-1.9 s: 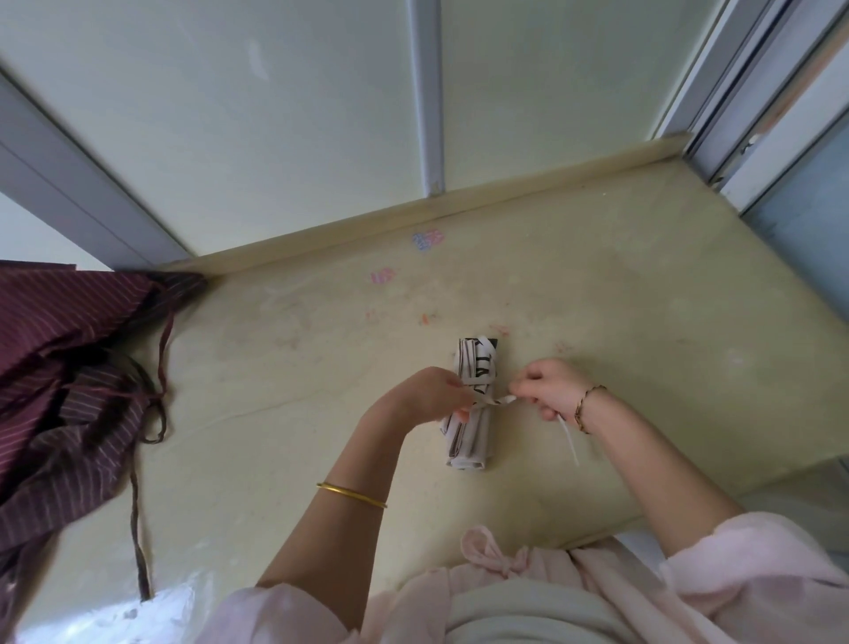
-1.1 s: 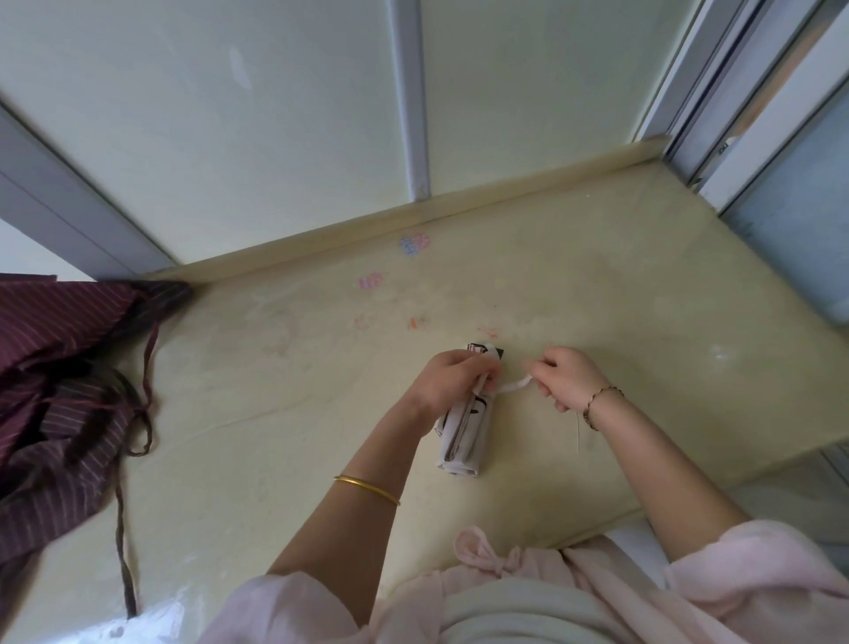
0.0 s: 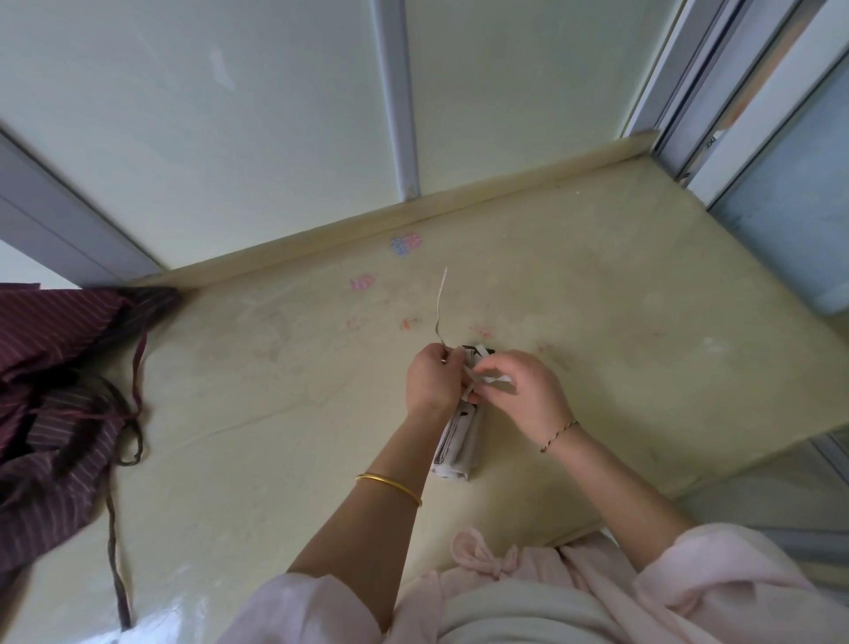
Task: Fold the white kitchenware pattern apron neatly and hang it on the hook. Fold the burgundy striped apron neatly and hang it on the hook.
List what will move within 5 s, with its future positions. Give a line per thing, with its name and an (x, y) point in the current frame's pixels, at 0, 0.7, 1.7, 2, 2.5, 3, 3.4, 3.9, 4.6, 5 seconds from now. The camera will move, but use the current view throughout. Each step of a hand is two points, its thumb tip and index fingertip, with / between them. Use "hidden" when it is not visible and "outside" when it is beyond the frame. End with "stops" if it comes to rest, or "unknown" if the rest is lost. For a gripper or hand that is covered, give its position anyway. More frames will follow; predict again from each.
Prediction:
white patterned apron: (463, 412) (474, 410) (463, 393) (462, 318) (425, 36) outside outside outside outside hidden
left hand: (457, 351)/(460, 368) (459, 381)/(471, 375) (454, 367)/(444, 360) (453, 269)/(441, 266) outside unknown
right hand: (476, 381)/(473, 374) (486, 383)/(491, 381) (483, 359)/(480, 370) (465, 284)/(439, 292) outside unknown

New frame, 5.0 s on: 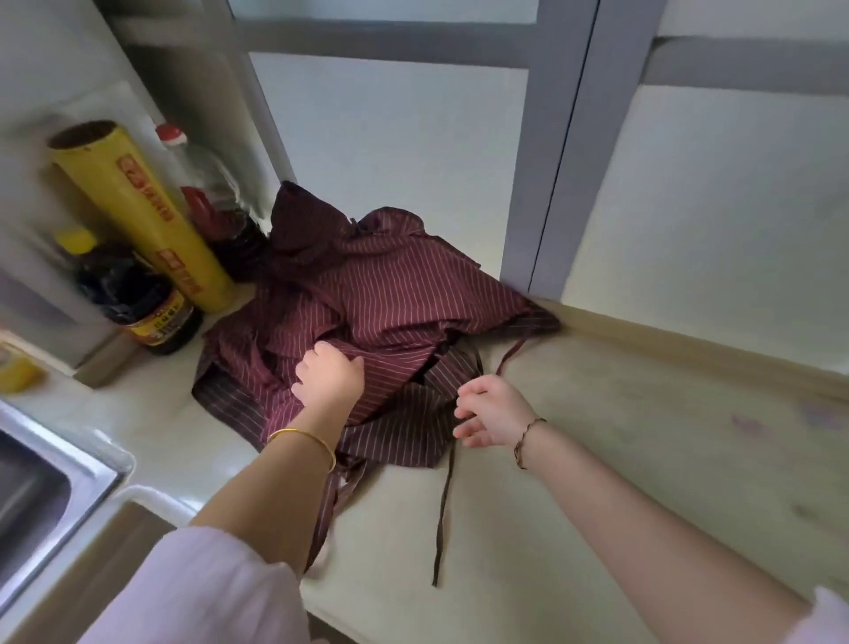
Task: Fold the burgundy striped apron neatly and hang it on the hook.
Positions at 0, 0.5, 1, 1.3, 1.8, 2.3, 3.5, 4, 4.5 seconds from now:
burgundy striped apron: (358, 305) (353, 293) (358, 295) (361, 292) (398, 338) (401, 347) (517, 387) (532, 448) outside
left hand: (356, 355)/(319, 352) (379, 321)/(378, 321) (365, 359)/(331, 341) (444, 312)/(441, 302) (543, 468)/(525, 446) (513, 445)/(516, 453) (681, 287)/(668, 305) (717, 370)/(730, 369) unknown
right hand: (464, 404)/(459, 396) (459, 365)/(456, 368) (466, 373)/(463, 379) (487, 347)/(479, 354) (660, 451)/(653, 446) (586, 434)/(575, 423) (571, 464)/(559, 481) (711, 510)/(668, 518) outside

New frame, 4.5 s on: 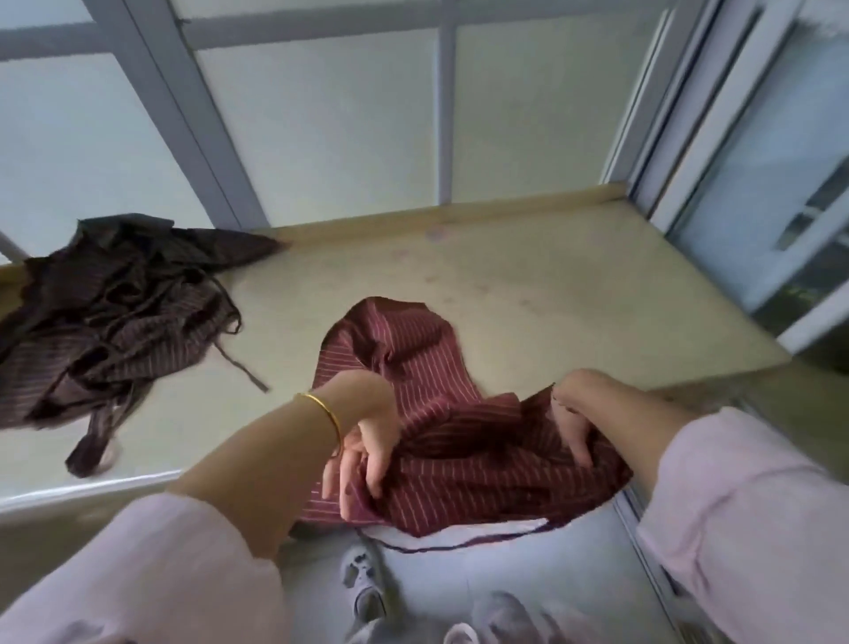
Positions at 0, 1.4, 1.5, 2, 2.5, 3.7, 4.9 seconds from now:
burgundy striped apron: (444, 438) (451, 541) (457, 504) (424, 511) (412, 298) (444, 321) (452, 320)
right hand: (575, 466)/(589, 446) (515, 413)/(528, 413) (515, 340)/(522, 345) (456, 393)/(466, 419) (556, 266)/(563, 277) (556, 262)/(561, 269) (514, 229)/(513, 244)

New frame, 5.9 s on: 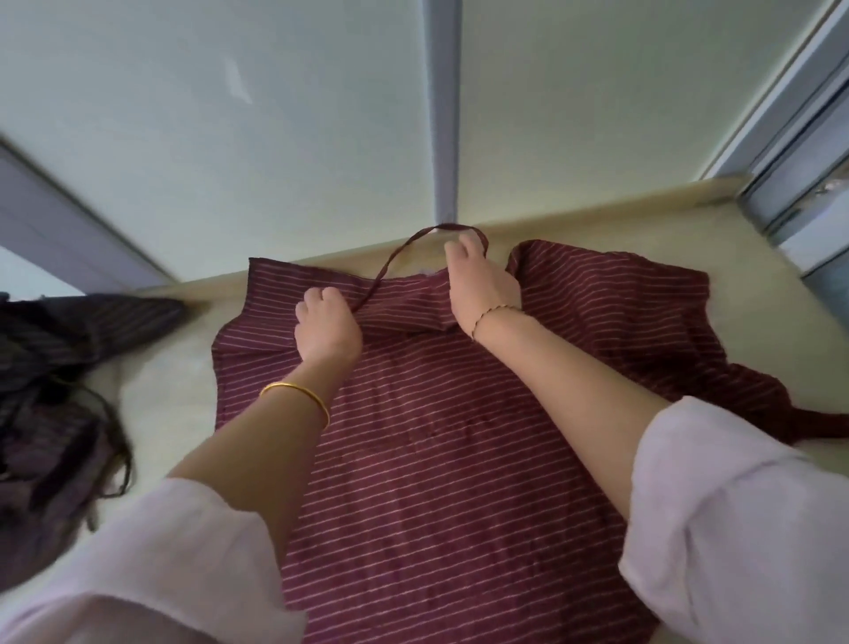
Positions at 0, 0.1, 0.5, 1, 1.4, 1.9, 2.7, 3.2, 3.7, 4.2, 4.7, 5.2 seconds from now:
burgundy striped apron: (444, 445) (440, 436) (432, 435) (425, 439) (426, 438) (415, 437) (441, 476) (460, 513) (479, 590) (492, 603) (442, 536) (424, 430)
left hand: (330, 321)/(329, 299) (310, 321)/(305, 298) (309, 319)/(299, 324) (268, 250)/(265, 240) (298, 320)/(279, 289) (232, 302)/(228, 318) (424, 493)/(425, 464) outside outside outside (268, 443)/(274, 423) (317, 361)/(312, 312)
right hand: (473, 278)/(455, 255) (466, 280)/(453, 261) (441, 282)/(437, 278) (417, 311)/(398, 319) (420, 287)/(401, 294) (415, 256)/(405, 246) (527, 483)/(502, 458) outside outside/(649, 593) outside/(647, 608) (604, 468)/(633, 458) (415, 366)/(436, 314)

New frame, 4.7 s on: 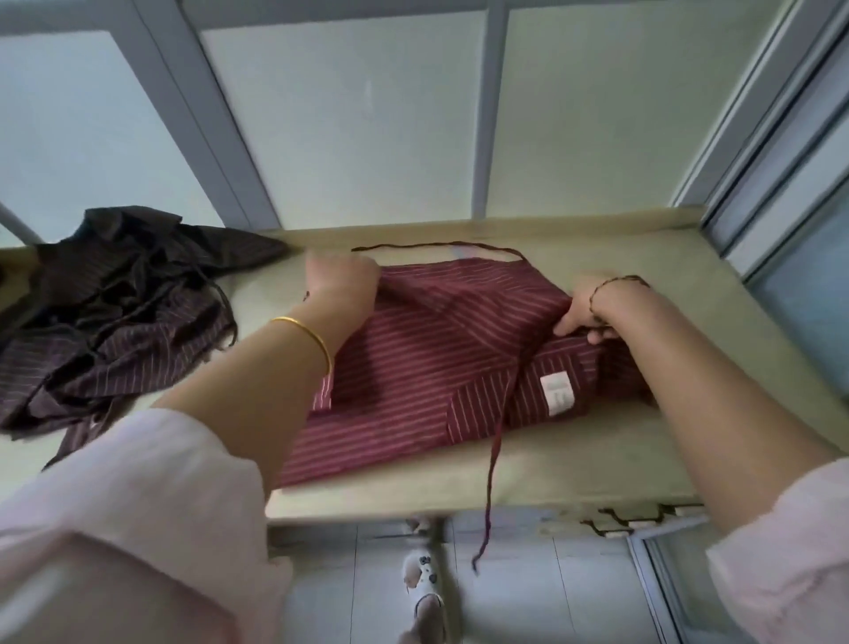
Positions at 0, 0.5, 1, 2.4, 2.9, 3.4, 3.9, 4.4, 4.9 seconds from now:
burgundy striped apron: (451, 365) (443, 347) (442, 345) (439, 346) (409, 337) (419, 325) (427, 332) (429, 325) (422, 316)
left hand: (358, 279)/(359, 278) (373, 291)/(374, 259) (388, 265)/(394, 260) (376, 267)/(364, 278) (356, 265)/(363, 258) (411, 254)/(421, 253) (464, 264)/(462, 267) (461, 249)/(458, 246) (504, 301)/(502, 293)
right hand: (559, 330)/(578, 324) (442, 299)/(462, 269) (488, 261)/(481, 255) (456, 279)/(456, 276) (442, 270)/(452, 238) (533, 222)/(529, 221) (481, 263)/(492, 275) (505, 292)/(504, 279) (594, 352)/(608, 324)

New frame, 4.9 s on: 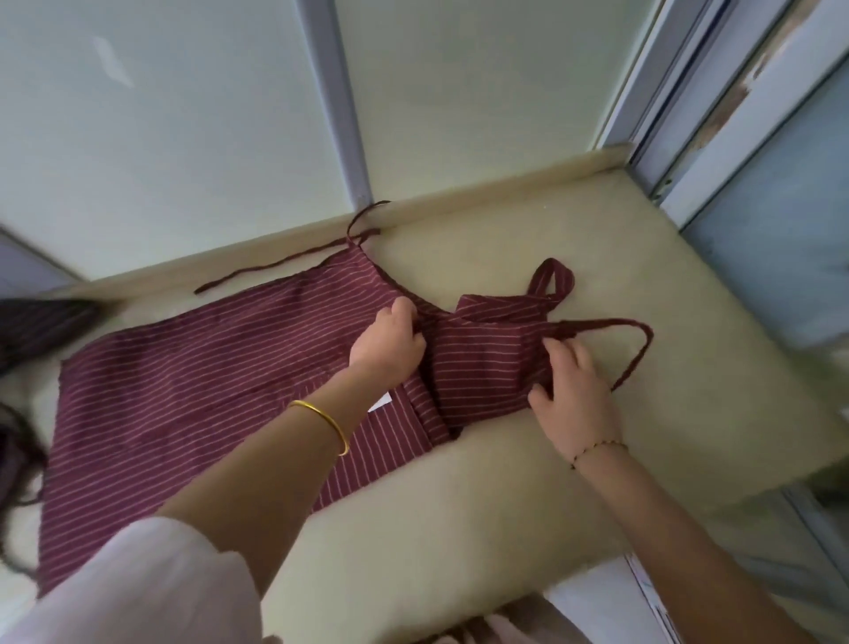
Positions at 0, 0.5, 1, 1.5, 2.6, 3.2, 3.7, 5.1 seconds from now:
burgundy striped apron: (312, 378) (326, 404) (329, 409) (333, 409) (351, 391) (369, 371) (371, 367) (378, 344)
left hand: (416, 329)/(412, 315) (464, 462)/(425, 408) (419, 447)/(424, 409) (414, 448)/(418, 409) (557, 339)/(541, 305) (586, 306)/(572, 295) (597, 303)/(598, 301) (696, 137)/(707, 143)
right hand: (537, 379)/(546, 337) (523, 384)/(543, 356) (530, 373)/(545, 342) (546, 323)/(555, 325) (661, 273)/(655, 274) (686, 192)/(670, 143) (640, 293)/(639, 314) (611, 301)/(618, 298)

